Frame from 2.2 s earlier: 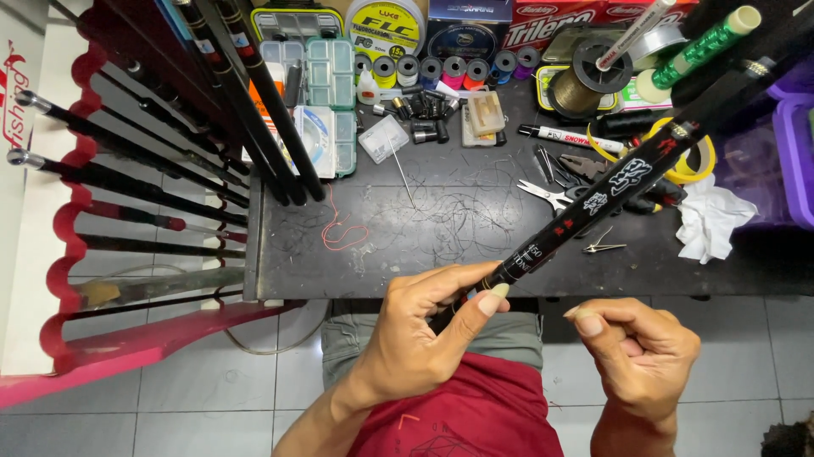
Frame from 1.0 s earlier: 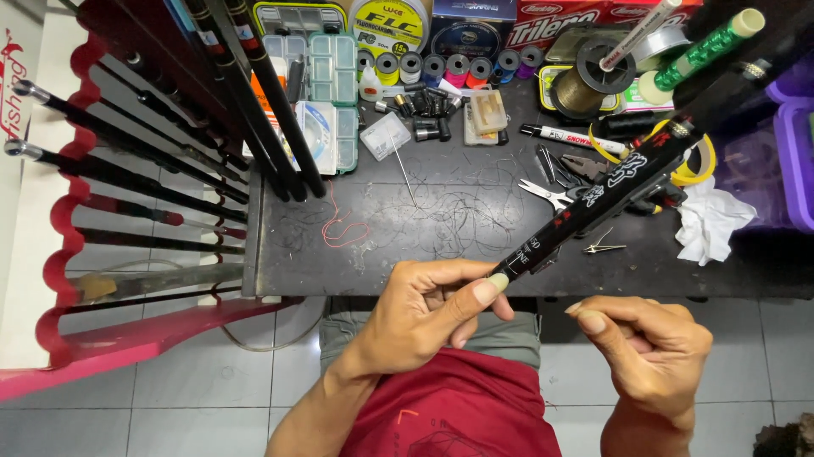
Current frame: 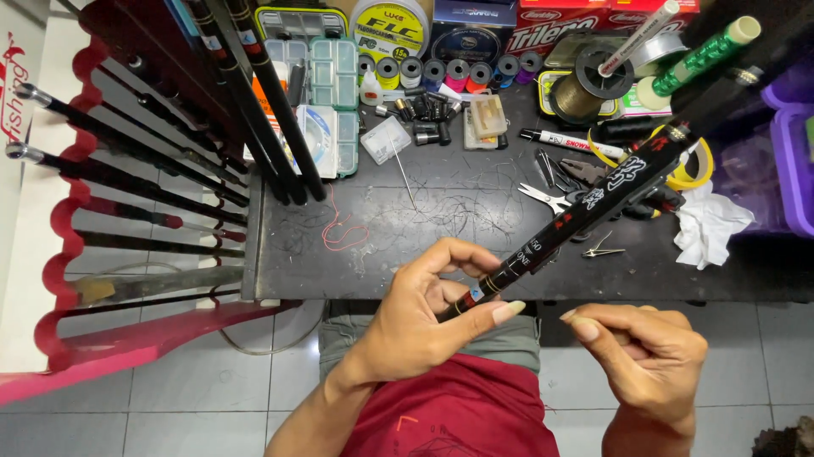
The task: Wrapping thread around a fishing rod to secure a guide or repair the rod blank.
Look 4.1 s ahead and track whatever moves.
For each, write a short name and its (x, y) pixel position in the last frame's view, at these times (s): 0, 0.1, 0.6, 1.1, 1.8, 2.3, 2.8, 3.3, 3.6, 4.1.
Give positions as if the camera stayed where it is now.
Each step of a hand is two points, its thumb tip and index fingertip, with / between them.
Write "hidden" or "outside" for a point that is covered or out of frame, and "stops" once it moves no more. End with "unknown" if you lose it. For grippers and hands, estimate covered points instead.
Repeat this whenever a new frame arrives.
left hand: (507, 310)/(496, 266) (506, 307)/(496, 276) (504, 304)/(513, 282) (504, 300)/(510, 283) (508, 284)/(512, 273) (509, 285)/(512, 276) (511, 290)/(522, 281) (509, 293)/(520, 281) (509, 290)/(521, 274) (508, 286)/(515, 257)
right hand: (575, 320)/(573, 319) (580, 317)/(576, 316) (579, 321)/(576, 322) (580, 318)/(576, 319) (582, 302)/(579, 301) (581, 308)/(577, 305) (587, 307)/(583, 305) stops

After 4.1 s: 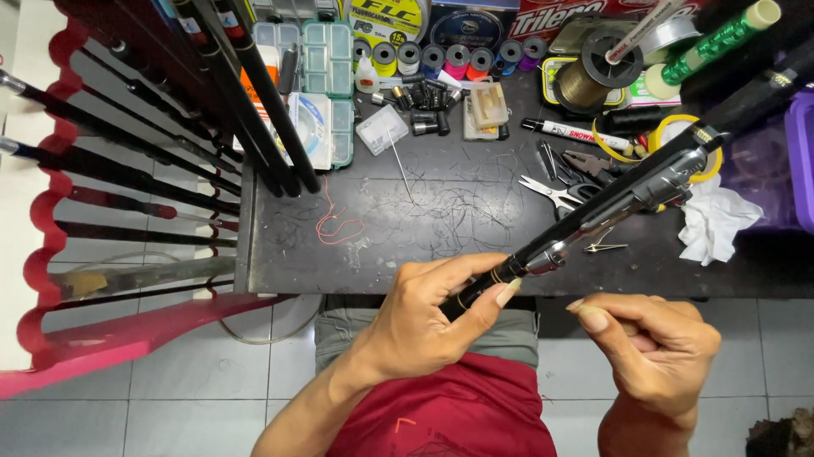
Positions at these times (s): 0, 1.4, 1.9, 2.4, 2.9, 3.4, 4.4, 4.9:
black fishing rod with silver reel seat: (610, 199) (613, 204) (612, 201) (609, 201) (597, 193) (601, 205) (615, 213) (613, 217)
left hand: (504, 292)/(512, 261) (503, 298)/(518, 269) (504, 295)/(517, 272) (502, 296)/(517, 273) (490, 289)/(509, 285) (493, 297)/(515, 300) (515, 311)/(523, 297) (504, 317)/(505, 288)
right hand: (585, 307)/(581, 304) (578, 305)/(576, 302) (573, 314)/(570, 312) (568, 317)/(566, 316) (583, 318)/(580, 312) (585, 308)/(581, 307) (580, 317)/(574, 315) (583, 315)/(577, 314)

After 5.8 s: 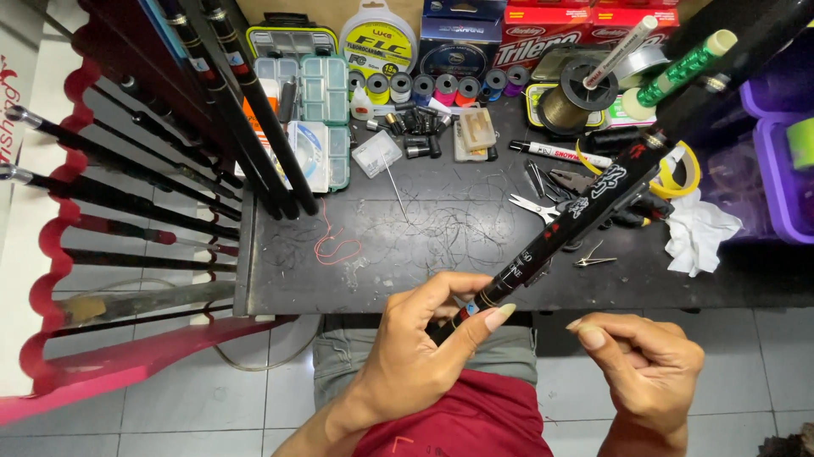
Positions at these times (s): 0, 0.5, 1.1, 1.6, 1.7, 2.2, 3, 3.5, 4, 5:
black fishing rod with silver reel seat: (582, 211) (576, 211) (592, 222) (575, 215) (571, 219) (564, 223) (559, 232) (530, 242) (520, 235) (549, 226)
metal nail clipper: (591, 259) (591, 259) (591, 259) (591, 259) (591, 259) (591, 259) (591, 259) (591, 259) (598, 259) (528, 323)
left hand: (500, 318)/(494, 287) (497, 307)/(485, 277) (496, 318)/(510, 295) (496, 312)/(478, 286) (491, 313)/(475, 289) (484, 317)/(483, 298) (495, 320)/(501, 314) (469, 319)/(469, 313) (462, 306)/(461, 294) (482, 292)/(463, 272)
right hand: (583, 329)/(580, 326) (580, 327)/(576, 323) (573, 326)/(569, 322) (563, 337)/(559, 334) (560, 332)/(556, 329) (556, 327)/(553, 324) (551, 328)/(548, 327) (550, 321)/(537, 318) (594, 246)/(609, 256) (517, 350)/(563, 322)

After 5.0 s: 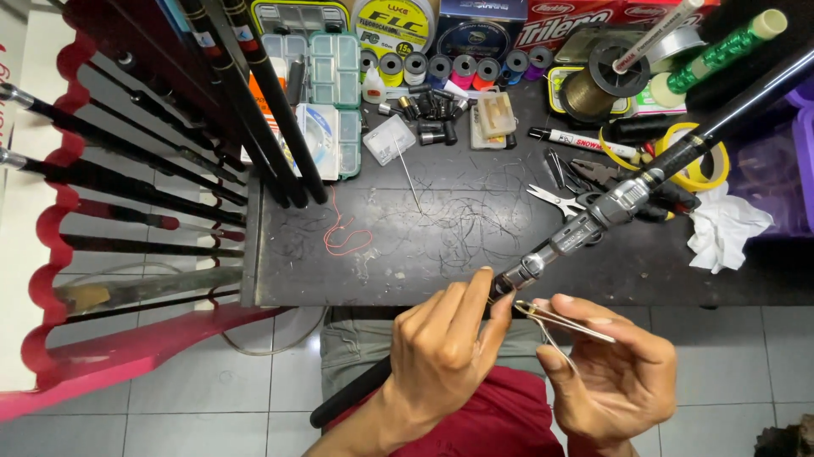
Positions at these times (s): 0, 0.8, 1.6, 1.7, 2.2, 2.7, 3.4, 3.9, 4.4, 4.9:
black fishing rod with silver reel seat: (588, 225) (588, 226) (583, 223) (580, 220) (540, 231) (560, 241) (565, 224) (567, 222) (566, 220) (532, 226)
metal nail clipper: (557, 326) (540, 321) (539, 317) (556, 320) (647, 252) (634, 252) stops
left hand: (511, 293)/(490, 272) (500, 295)/(491, 270) (498, 289)/(487, 269) (502, 289)/(487, 266) (474, 304)/(471, 298) (504, 323)/(504, 311) (500, 327)/(471, 301) (499, 327)/(491, 301) (488, 320)/(488, 300) (463, 334)/(458, 314)
right hand: (546, 355)/(596, 327) (524, 343)/(578, 328) (529, 335)/(575, 324) (543, 338)/(595, 327) (632, 256)/(654, 240) (557, 346)/(515, 276) (565, 318)/(558, 320) (564, 317)/(558, 318) (562, 320)/(555, 320) (559, 328)/(555, 333)

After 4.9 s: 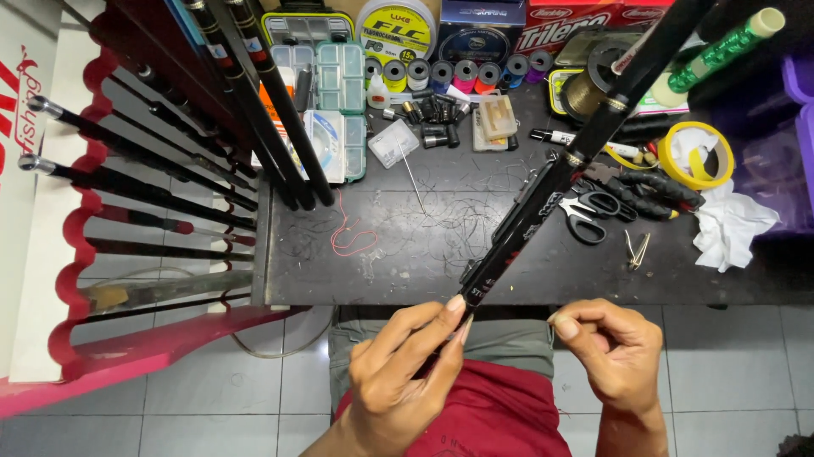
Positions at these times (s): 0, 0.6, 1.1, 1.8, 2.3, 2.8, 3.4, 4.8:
black fishing rod with silver reel seat: (528, 220) (454, 214) (462, 210) (454, 202) (419, 196) (434, 196) (470, 196) (542, 187)
left hand: (462, 325)/(456, 305) (411, 330)/(393, 313) (416, 322)/(399, 308) (412, 315)/(397, 300) (393, 309)/(373, 295) (399, 300)/(382, 284) (425, 294)/(413, 278) (514, 343)/(462, 270)
right hand: (560, 323)/(557, 328) (576, 248)/(569, 242) (543, 248)/(548, 252) (482, 414)/(491, 417) unknown

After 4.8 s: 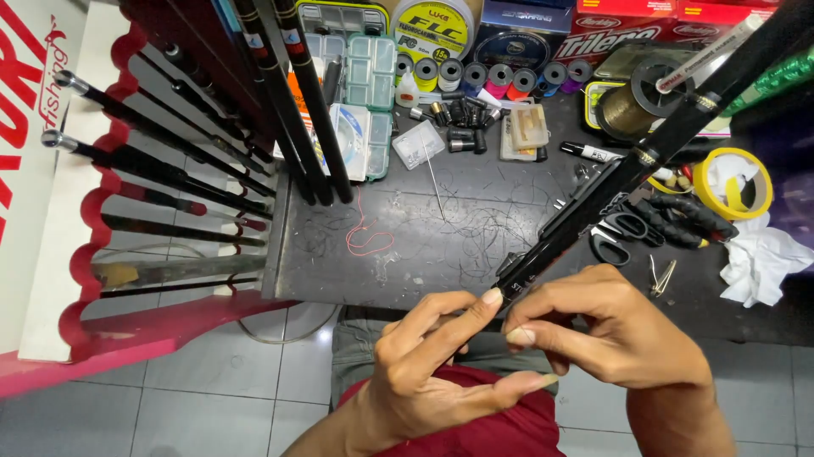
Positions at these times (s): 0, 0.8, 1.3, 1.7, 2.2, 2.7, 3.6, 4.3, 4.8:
black fishing rod with silver reel seat: (585, 216) (592, 221) (610, 231) (611, 229) (621, 203) (597, 212) (592, 210) (595, 196) (607, 203)
left hand: (538, 378)/(490, 296) (482, 321)/(502, 305) (488, 328)/(518, 304) (487, 327)/(512, 303) (485, 322)/(506, 303) (489, 316)/(504, 295) (482, 312)/(496, 287) (510, 305)/(495, 279) (521, 303)/(512, 276)
right hand: (515, 334)/(511, 341) (548, 298)/(564, 291) (528, 285)/(529, 285) (509, 274)/(535, 292) (498, 263)/(517, 238) (539, 335)/(505, 288) (564, 318)/(555, 321) (575, 306)/(568, 309) (580, 308)/(574, 311)

